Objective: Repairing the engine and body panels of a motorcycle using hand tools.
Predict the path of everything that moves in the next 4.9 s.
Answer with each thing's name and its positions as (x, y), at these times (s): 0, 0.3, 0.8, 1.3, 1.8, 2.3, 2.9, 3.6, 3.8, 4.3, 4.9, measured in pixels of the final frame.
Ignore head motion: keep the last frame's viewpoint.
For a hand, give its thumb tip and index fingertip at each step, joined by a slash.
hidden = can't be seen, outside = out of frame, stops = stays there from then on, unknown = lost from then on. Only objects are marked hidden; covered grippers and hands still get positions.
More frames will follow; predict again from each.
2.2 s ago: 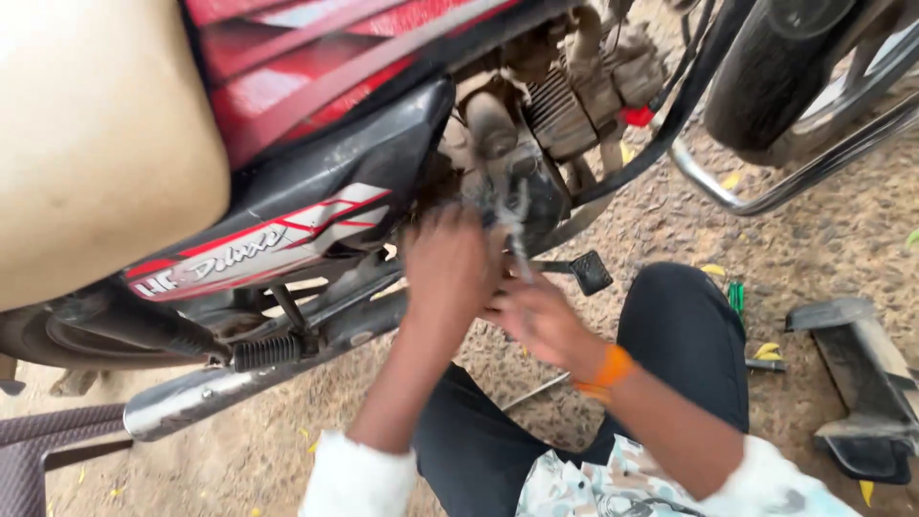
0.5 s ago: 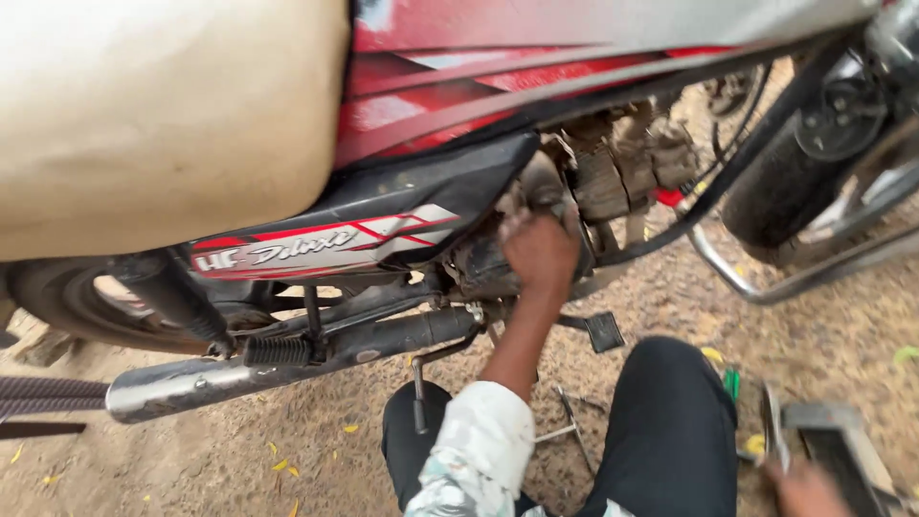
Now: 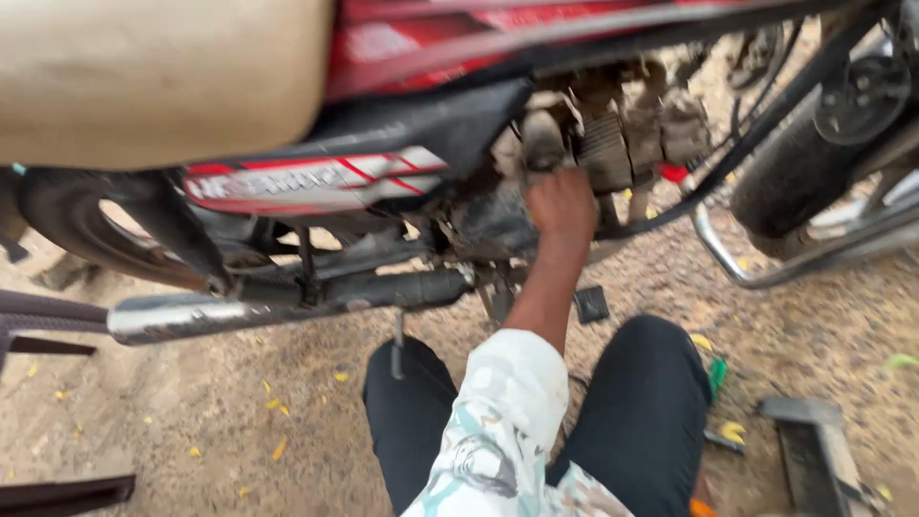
oil dipstick with black cap: hidden hidden hidden hidden (539, 186) (542, 184) (543, 153) (525, 130) (526, 136) (536, 141) (541, 144)
left hand: (575, 185)/(577, 190) (537, 156)/(536, 165) (562, 182)/(558, 195) (557, 185)/(547, 203) (486, 328)/(480, 336) (493, 380)/(490, 375) (515, 273)/(504, 265) (524, 255)/(508, 239) (524, 259)/(509, 241) stops

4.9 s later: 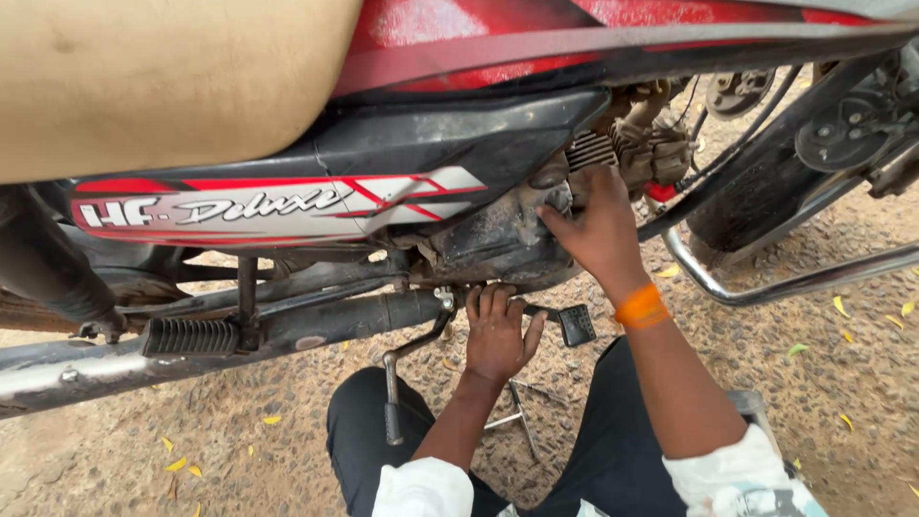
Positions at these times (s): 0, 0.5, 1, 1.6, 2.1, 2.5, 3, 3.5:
oil dipstick with black cap: (566, 201) (722, 184) (686, 245) (660, 280) (550, 336) (537, 326) (545, 324) (518, 321)
left hand: (543, 316)/(521, 304) (539, 317)/(519, 307) (533, 316)/(515, 308) (513, 350)/(504, 344) (475, 400)/(467, 394) (467, 398)/(457, 389) (470, 400)/(463, 392) (482, 388)/(477, 383)
right hand: (544, 208)/(581, 179) (720, 188)/(769, 160) (714, 248)/(720, 231) (690, 281)/(692, 264) (549, 343)/(555, 321) (539, 332)/(544, 313) (544, 338)/(554, 314) (527, 330)/(534, 301)

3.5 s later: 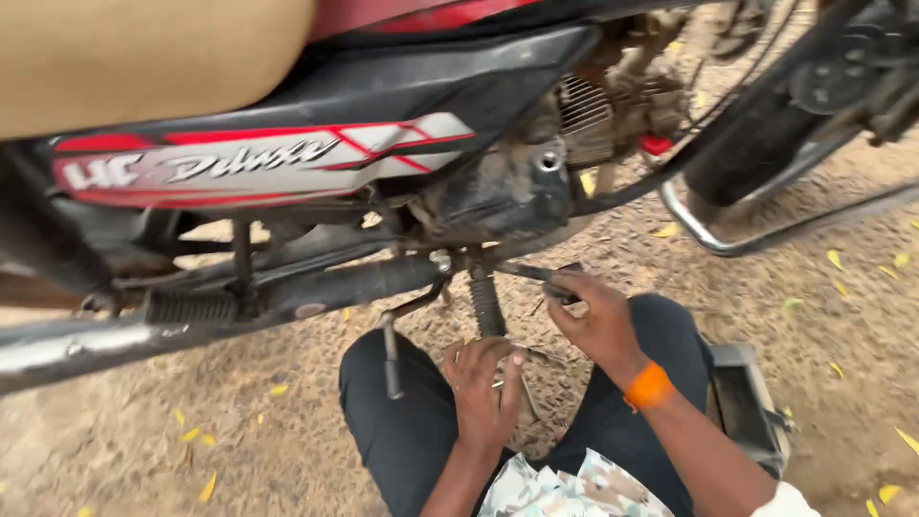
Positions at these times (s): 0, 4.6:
left hand: (519, 362)/(513, 357) outside
right hand: (562, 303)/(570, 273) outside

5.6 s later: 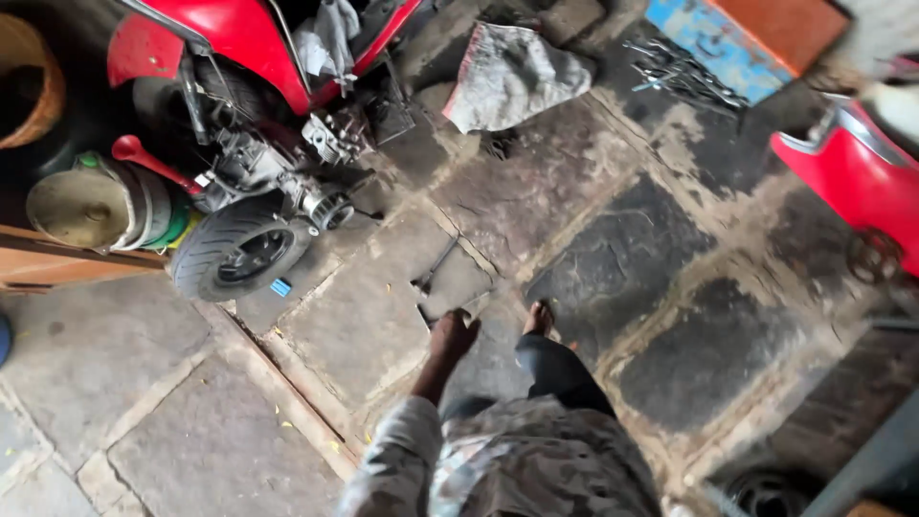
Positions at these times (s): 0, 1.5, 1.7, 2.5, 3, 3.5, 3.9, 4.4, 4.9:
oil dipstick with black cap: hidden (506, 227) (460, 280) (515, 360) (561, 425) outside outside outside outside
dirty brown rag: (498, 144) (456, 262) (439, 365) (535, 455) (587, 484) outside outside outside hidden
left hand: (474, 314)/(463, 308) (486, 275)/(480, 282) (481, 363)/(468, 354) (529, 421)/(507, 413) (576, 445)/(565, 449) outside outside outside outside

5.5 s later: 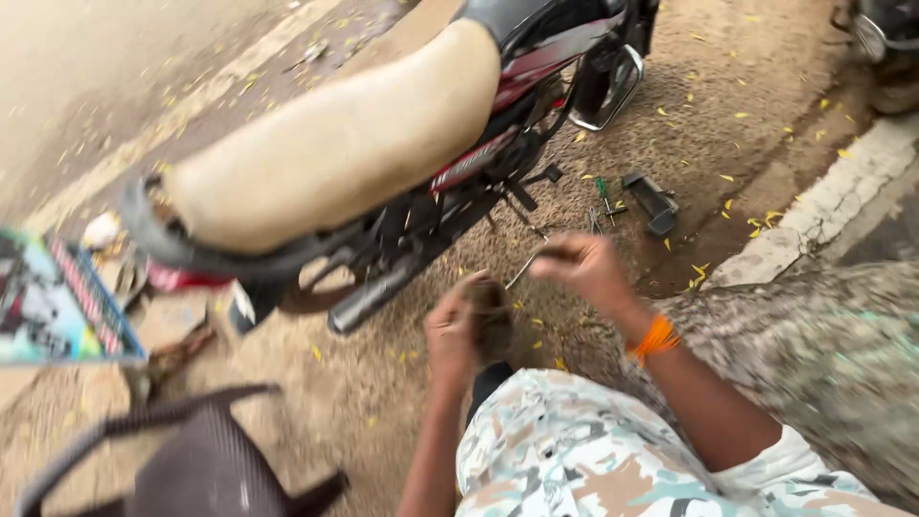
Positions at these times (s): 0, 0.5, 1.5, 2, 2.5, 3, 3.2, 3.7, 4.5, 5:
oil dipstick with black cap: (540, 258) (545, 252) (552, 244) (535, 254) (531, 254) (529, 253) (534, 251) (536, 247) (539, 244) (528, 239)
dirty brown rag: (490, 319) (563, 218) (555, 188) (550, 219) (549, 215) (546, 212) (552, 221) (541, 224) (554, 215) (567, 219)
left hand: (474, 298)/(482, 278) (542, 196)/(555, 190) (565, 227)/(567, 228) (543, 237)/(553, 237) (542, 241)/(550, 239) (540, 243)/(549, 240) (540, 241)/(550, 240) (543, 237)/(551, 235) (542, 231)/(549, 232) (537, 229)/(542, 239)
right hand: (540, 263)/(538, 248) (568, 276)/(554, 252) (551, 149)/(549, 148) (525, 185)/(520, 178) (524, 167)/(526, 162) (540, 175)/(522, 168) (542, 189)/(524, 175) (517, 176)/(520, 160) (534, 176)/(530, 158) (532, 185)/(523, 168)

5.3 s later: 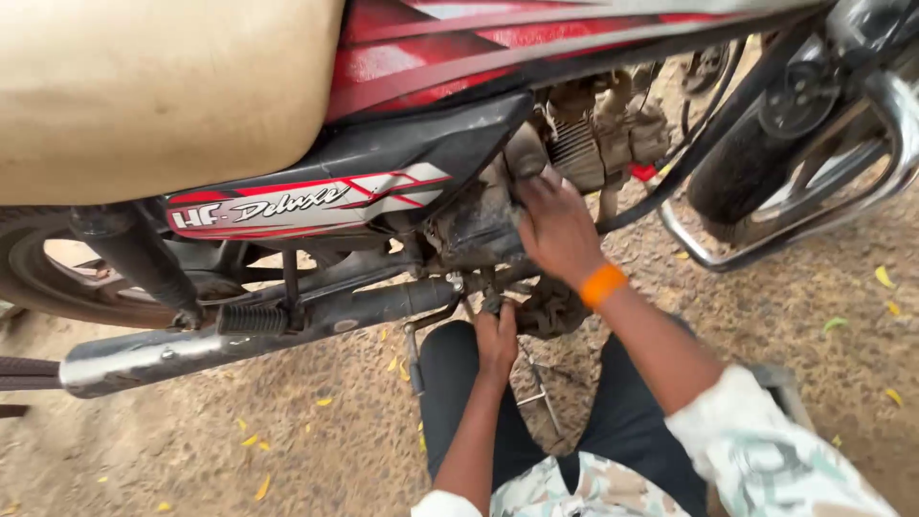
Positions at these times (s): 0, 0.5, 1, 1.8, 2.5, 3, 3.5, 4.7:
oil dipstick with black cap: (492, 306) (500, 304) (506, 298) (510, 310) (495, 296) (474, 291) (511, 302) (571, 281)
dirty brown rag: (550, 303) (550, 301) (549, 292) (551, 284) (547, 287) (544, 292) (555, 285) (527, 287)
left hand: (512, 295)/(519, 307) (514, 303)/(513, 322) (521, 304)/(517, 316) (521, 317)/(521, 310) (508, 296)/(514, 305) (493, 288)/(510, 297) (511, 313)/(523, 314) (494, 276)/(491, 274)
right hand: (525, 215)/(526, 187) (535, 214)/(548, 183) (557, 202)/(559, 187) (563, 210)/(548, 197) (565, 194)/(561, 171) (552, 265)/(561, 280) (514, 319)/(516, 313) (579, 274)/(570, 264)

